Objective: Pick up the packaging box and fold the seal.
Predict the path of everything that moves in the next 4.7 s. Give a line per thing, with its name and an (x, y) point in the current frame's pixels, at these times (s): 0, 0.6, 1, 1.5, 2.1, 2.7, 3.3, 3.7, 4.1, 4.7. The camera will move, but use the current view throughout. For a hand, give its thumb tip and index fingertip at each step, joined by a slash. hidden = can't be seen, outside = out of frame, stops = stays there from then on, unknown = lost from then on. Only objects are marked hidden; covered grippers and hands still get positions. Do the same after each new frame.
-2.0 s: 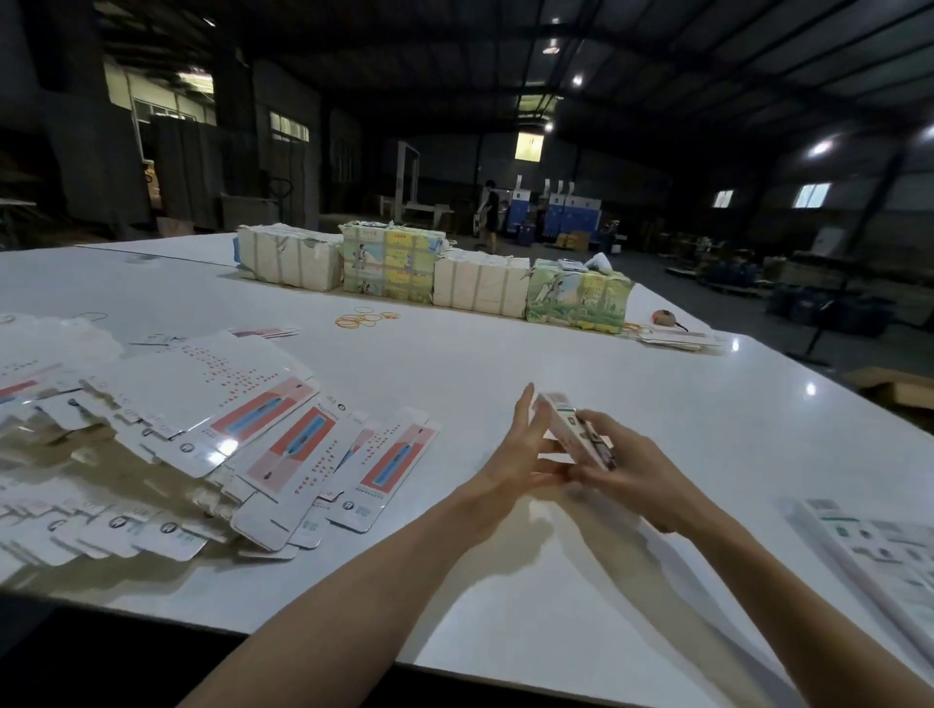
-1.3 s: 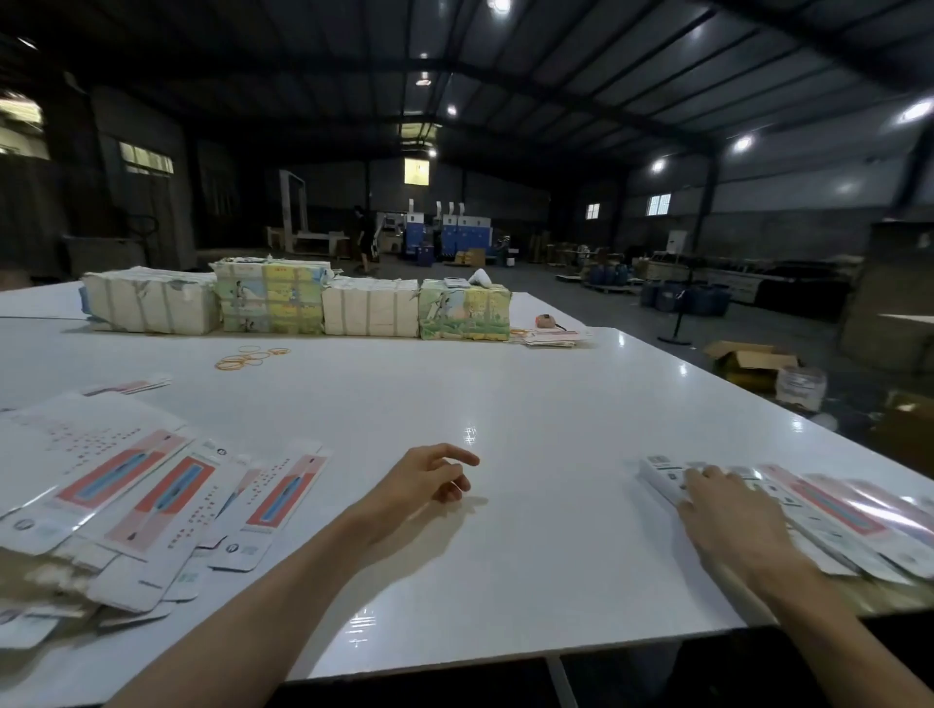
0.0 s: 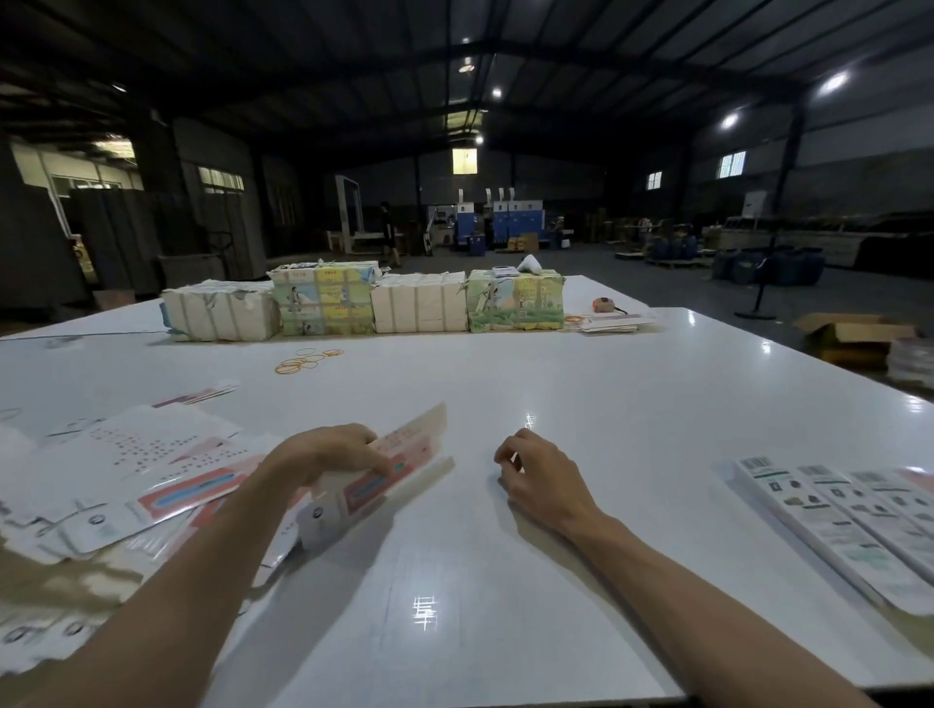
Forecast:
white and red toothbrush box: (376, 477) (483, 474) (474, 486) (484, 489) (486, 499) (487, 502) (480, 485) (489, 477) (479, 495) (487, 502)
left hand: (390, 468)/(382, 463) (496, 438)/(511, 460) (482, 415)/(520, 454) (517, 445)/(528, 467) (476, 405)/(525, 456) (489, 409)/(529, 459) (457, 402)/(493, 420) (522, 432)/(480, 374) (516, 465)/(475, 398) (534, 477)/(499, 408)
right hand: (511, 462)/(500, 464) (510, 422)/(510, 402) (502, 406)/(506, 415) (516, 400)/(512, 414) (505, 417)/(493, 402) (514, 398)/(503, 418) (489, 414)/(504, 385) (498, 407)/(508, 378) (486, 421)/(490, 401) (524, 406)/(508, 403)

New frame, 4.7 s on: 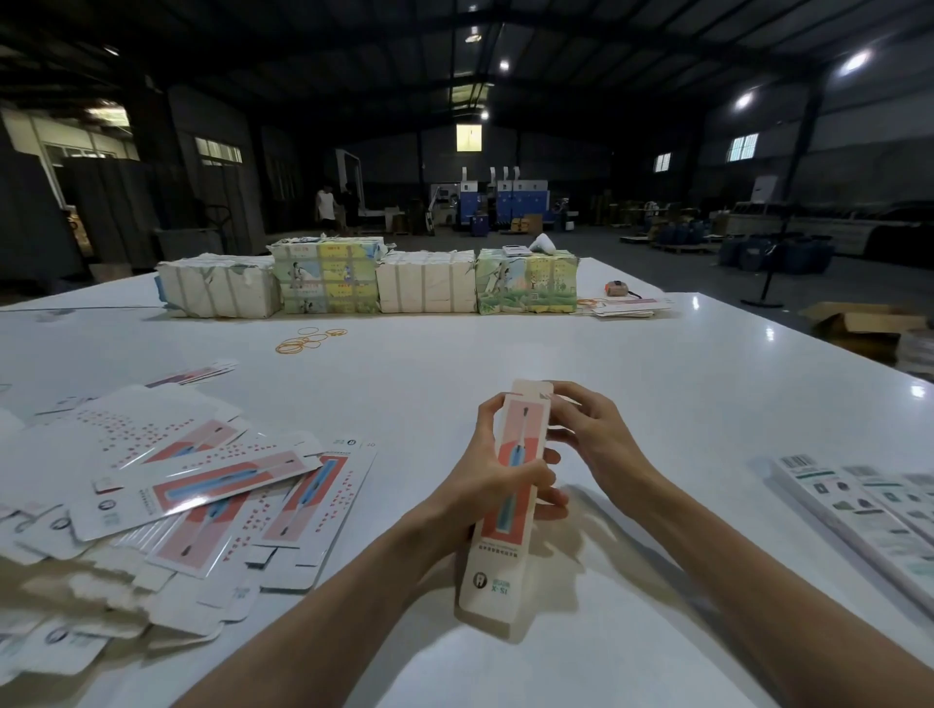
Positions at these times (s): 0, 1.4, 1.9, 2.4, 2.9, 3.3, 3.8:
left hand: (562, 473)/(522, 397) (564, 490)/(528, 390) (550, 469)/(510, 384) (549, 472)/(515, 390) (550, 472)/(517, 402) (551, 463)/(510, 403) (501, 406)/(484, 391)
right hand: (548, 394)/(530, 391) (552, 399)/(540, 402) (541, 394)/(530, 388) (534, 405)/(526, 396) (543, 398)/(530, 398) (526, 412)/(520, 405) (486, 438)/(496, 435)

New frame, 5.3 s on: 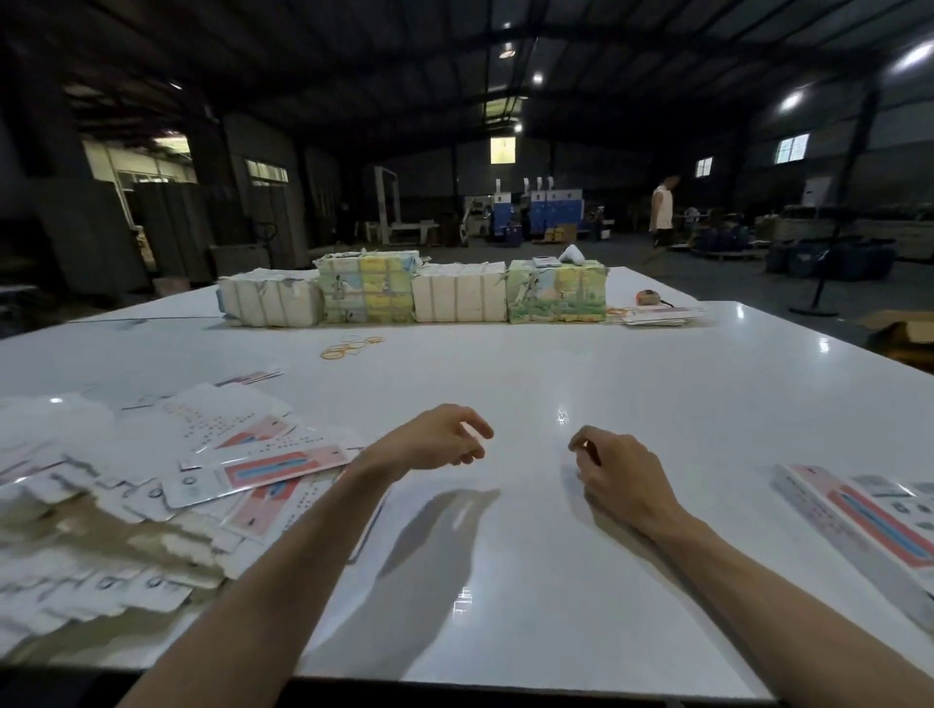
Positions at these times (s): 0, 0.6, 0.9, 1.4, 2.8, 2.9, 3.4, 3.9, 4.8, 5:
white and red toothbrush box: (257, 472) (270, 459) (390, 419) (532, 493) (521, 483) (514, 482) (550, 481) (536, 473) (539, 500) (540, 502)
left hand: (471, 439)/(490, 438) (332, 461)/(318, 416) (427, 376)/(424, 376) (505, 410)/(560, 442) (533, 399)/(562, 447) (523, 395)/(559, 440) (519, 398)/(524, 388) (583, 448)/(533, 381) (587, 481)/(555, 416) (589, 483)/(557, 415)
right hand: (590, 455)/(574, 452) (586, 455)/(569, 458) (584, 453)/(566, 457) (573, 420)/(566, 399) (570, 404)/(561, 392) (556, 416)/(554, 394) (562, 405)/(578, 383) (557, 411)/(566, 374) (586, 418)/(574, 408) (593, 420)/(577, 412)

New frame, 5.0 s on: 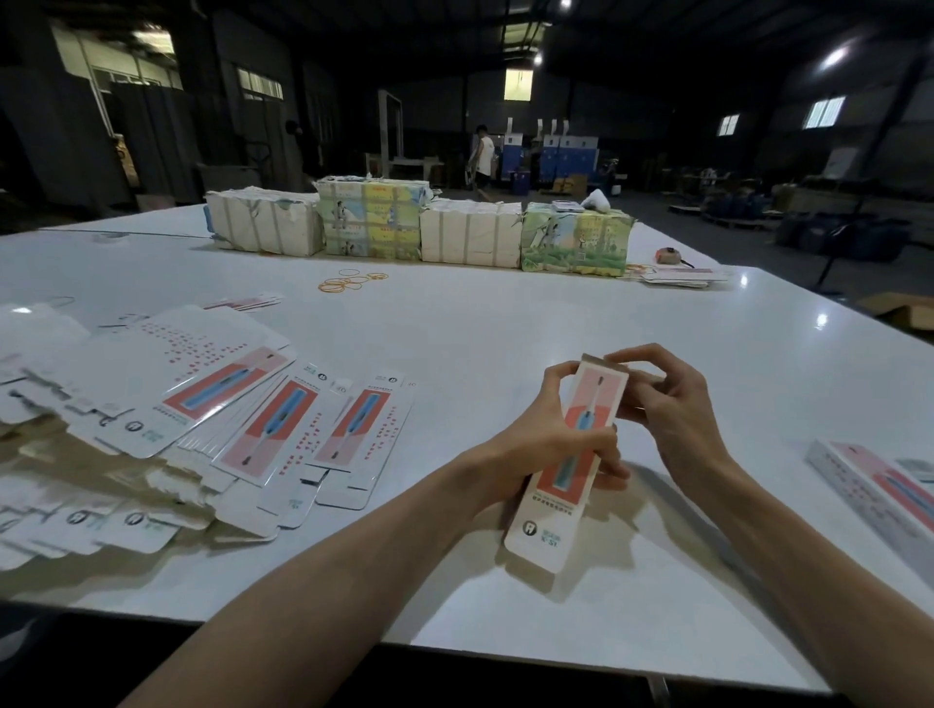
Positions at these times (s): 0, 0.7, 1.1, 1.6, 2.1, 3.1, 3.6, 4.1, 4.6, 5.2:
white and red toothbrush box: (569, 461) (577, 465) (575, 467) (559, 456) (564, 457) (874, 512) (906, 507) stops
white and red toothbrush box: (209, 391) (209, 391) (209, 391) (209, 391) (209, 391) (209, 391) (209, 391) (207, 407) (224, 396) (528, 406)
left hand: (621, 445)/(588, 369) (629, 452)/(596, 353) (632, 458)/(599, 350) (607, 441)/(577, 355) (609, 425)/(564, 349) (606, 426)/(614, 410) (580, 412)/(594, 413) (263, 384)/(221, 369) (276, 397)/(261, 379) (491, 404)/(521, 354)
right hand: (628, 378)/(612, 367) (629, 364)/(612, 363) (632, 363)/(616, 368) (600, 372)/(593, 362) (598, 375)/(601, 348) (826, 502)/(831, 461) (631, 394)/(634, 406) (614, 416)/(604, 428) (615, 421)/(603, 433) (598, 363)/(566, 388)

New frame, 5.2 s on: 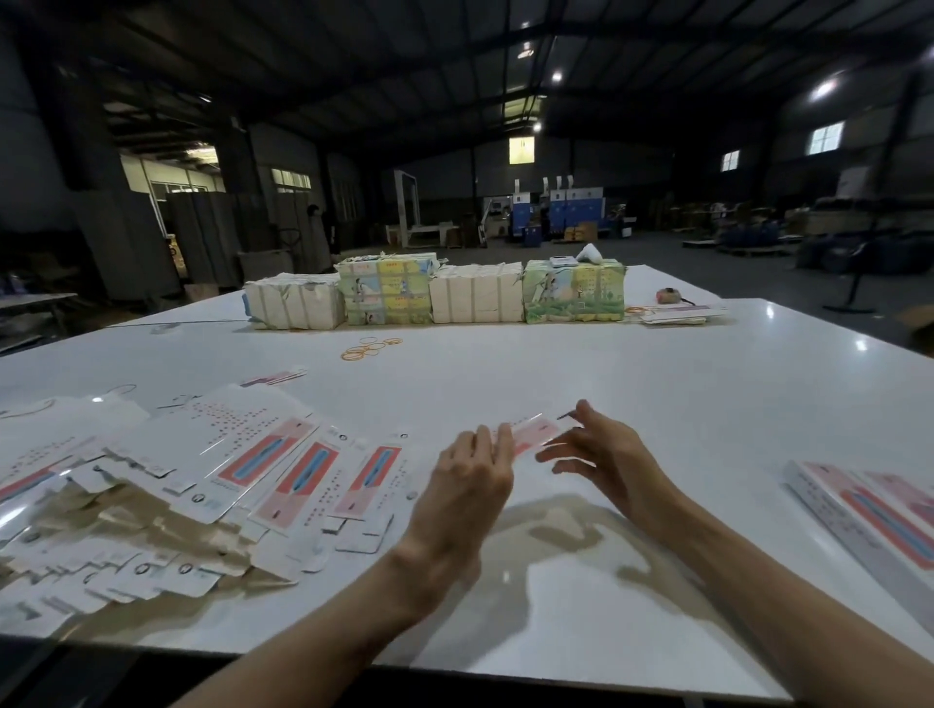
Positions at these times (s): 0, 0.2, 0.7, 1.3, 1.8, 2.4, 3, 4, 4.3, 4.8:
white and red toothbrush box: (511, 450) (540, 453) (555, 495) (544, 487) (536, 477) (517, 471) (541, 461) (520, 472) (524, 476) (523, 481)
left hand: (481, 451)/(505, 405) (564, 488)/(542, 434) (561, 410)/(603, 455) (544, 406)/(596, 457) (545, 397)/(593, 447) (521, 393)/(563, 438) (591, 434)/(537, 377) (587, 458)/(552, 394) (598, 468)/(570, 403) (599, 476)/(571, 408)
right hand: (573, 407)/(551, 432) (584, 433)/(583, 446) (590, 418)/(597, 401) (581, 404)/(576, 413) (578, 396)/(569, 409) (553, 421)/(555, 391) (570, 403)/(571, 373) (591, 390)/(577, 396) (593, 398)/(582, 393) (596, 397)/(583, 404)

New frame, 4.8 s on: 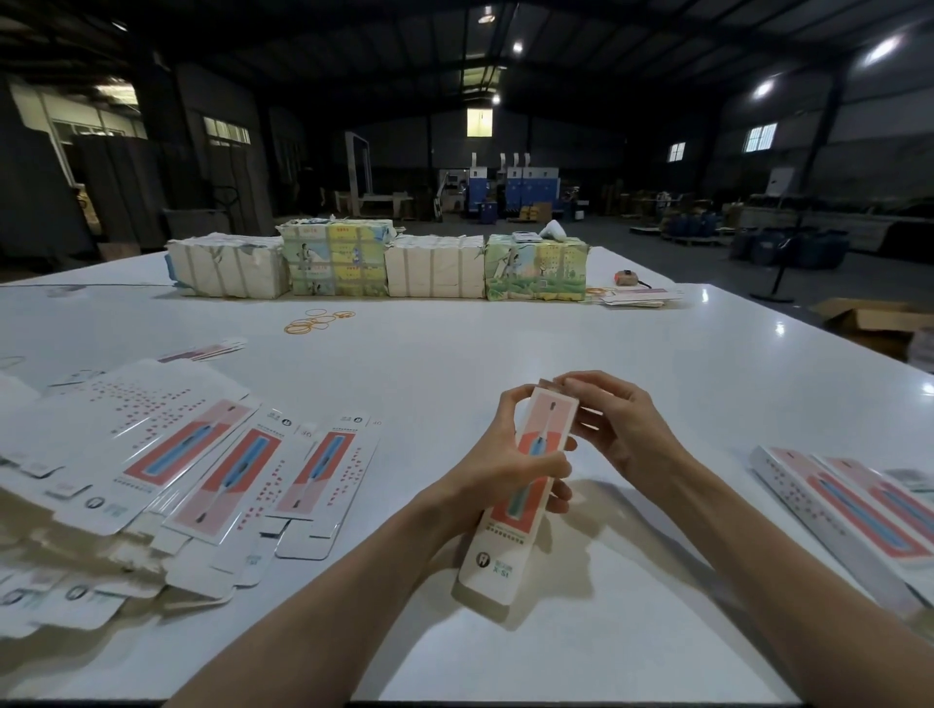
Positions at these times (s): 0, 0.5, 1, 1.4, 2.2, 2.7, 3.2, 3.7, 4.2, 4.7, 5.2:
white and red toothbrush box: (520, 492) (518, 500) (505, 490) (533, 493) (882, 525) (899, 499) stops
white and red toothbrush box: (169, 454) (169, 454) (169, 454) (169, 454) (169, 454) (169, 454) (169, 454) (169, 455) (278, 385) (566, 471) (546, 483)
left hand: (575, 466)/(546, 392) (572, 474)/(548, 392) (560, 451)/(526, 383) (527, 393)/(511, 379) (564, 455)/(581, 448) (540, 446)/(541, 452) (404, 400)/(404, 393) (223, 445)/(137, 405) (314, 368)/(295, 355) (521, 382)/(563, 428) (520, 397)/(561, 447)
right hand: (572, 381)/(557, 387) (572, 401)/(557, 400) (551, 394)/(539, 389) (536, 405)/(535, 374) (793, 502)/(796, 457) (590, 407)/(592, 415) (570, 422)/(555, 425) (572, 424)/(554, 426) (566, 423)/(548, 425) (582, 382)/(578, 361) (546, 395)/(542, 394)

